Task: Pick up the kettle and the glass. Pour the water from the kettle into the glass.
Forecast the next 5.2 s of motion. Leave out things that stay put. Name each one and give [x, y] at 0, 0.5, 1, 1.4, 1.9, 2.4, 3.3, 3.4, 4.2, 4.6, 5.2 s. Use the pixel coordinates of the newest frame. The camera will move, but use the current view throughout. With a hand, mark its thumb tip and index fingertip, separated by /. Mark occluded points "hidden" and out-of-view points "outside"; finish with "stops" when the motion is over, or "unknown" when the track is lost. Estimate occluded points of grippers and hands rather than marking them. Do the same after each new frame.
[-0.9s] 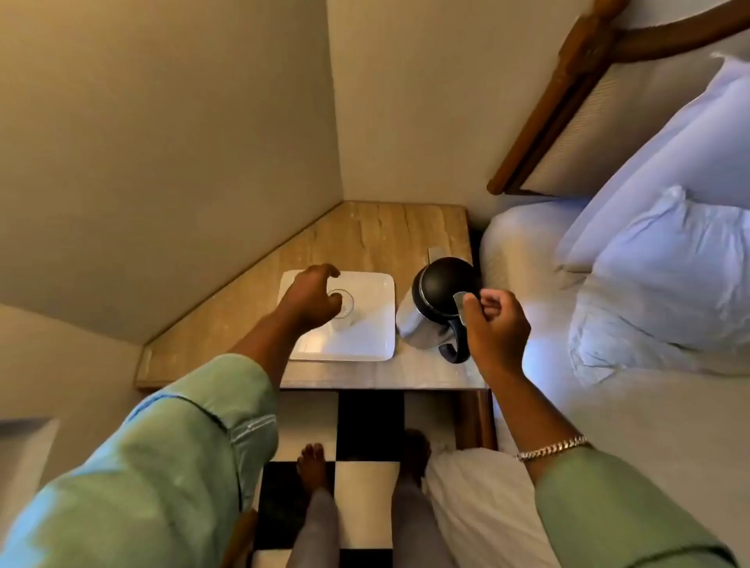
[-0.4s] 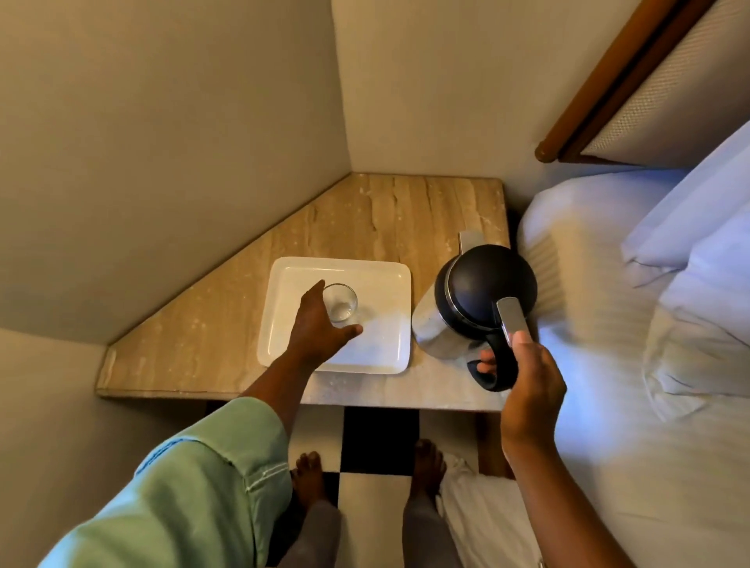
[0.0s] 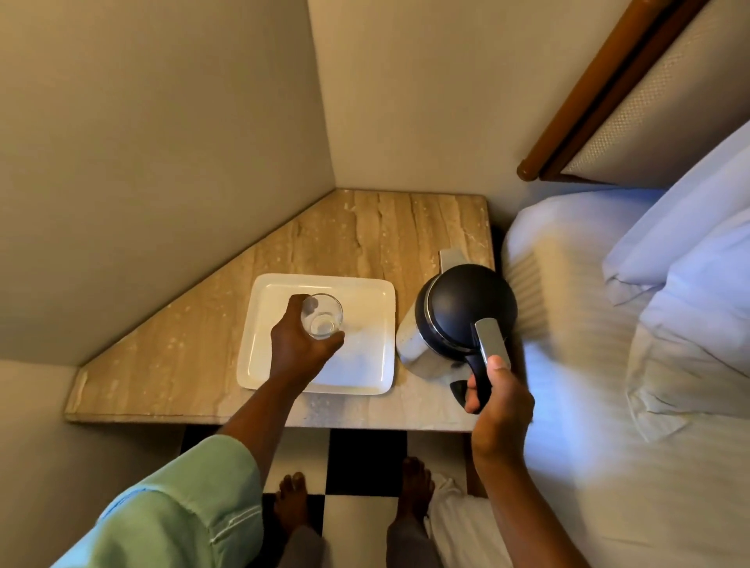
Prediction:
steel kettle with black lid: [455, 323] [451, 322] [525, 150] hidden hidden hidden hidden hidden hidden hidden hidden
clear drinking glass: [321, 317] [316, 281] [278, 215] [260, 172] [277, 153] [280, 168] [300, 181] [306, 183] [316, 195] [323, 211] [323, 206]
left hand: [347, 335]/[317, 299] [343, 313]/[313, 253] [326, 260]/[291, 156] [311, 215]/[268, 101] [328, 197]/[294, 86] [333, 208]/[294, 95] [346, 225]/[312, 117] [353, 227]/[317, 118] [366, 243]/[322, 123] [374, 256]/[326, 134] [376, 251]/[328, 131]
right hand: [494, 359]/[464, 378] [545, 286]/[506, 317] unknown

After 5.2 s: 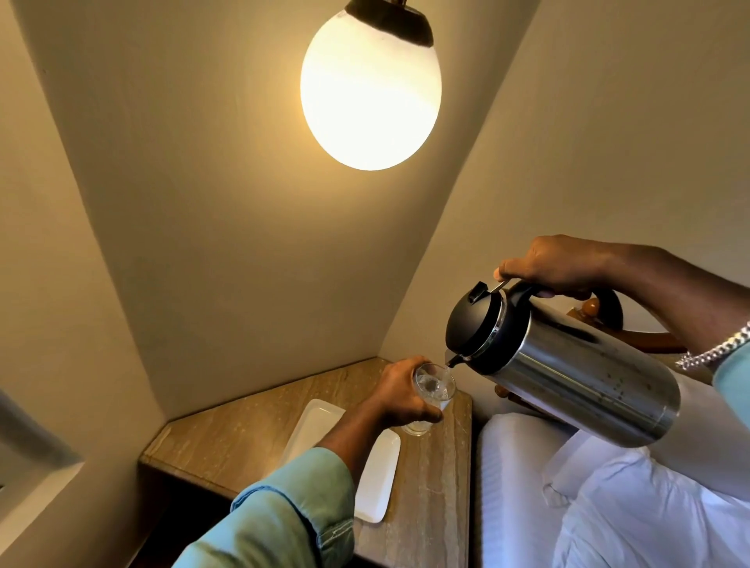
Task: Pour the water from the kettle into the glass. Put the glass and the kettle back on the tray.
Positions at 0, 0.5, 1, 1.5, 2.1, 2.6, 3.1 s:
steel kettle with black lid: [561, 364] [562, 368] [563, 377] [525, 398] [463, 446] [449, 464] [443, 471]
clear drinking glass: [430, 392] [433, 389] [435, 389] [424, 388] [375, 413] [355, 440] [354, 445]
left hand: [445, 414]/[433, 366] [449, 410]/[439, 364] [450, 411]/[438, 364] [442, 413]/[427, 368] [389, 440]/[376, 403] [368, 459]/[357, 429] [368, 464]/[356, 434]
right hand: [493, 267]/[525, 296] [495, 273]/[529, 303] [503, 282]/[543, 315] [516, 307]/[554, 360] [533, 440]/[490, 473] [495, 494]/[467, 501] [477, 516]/[453, 513]

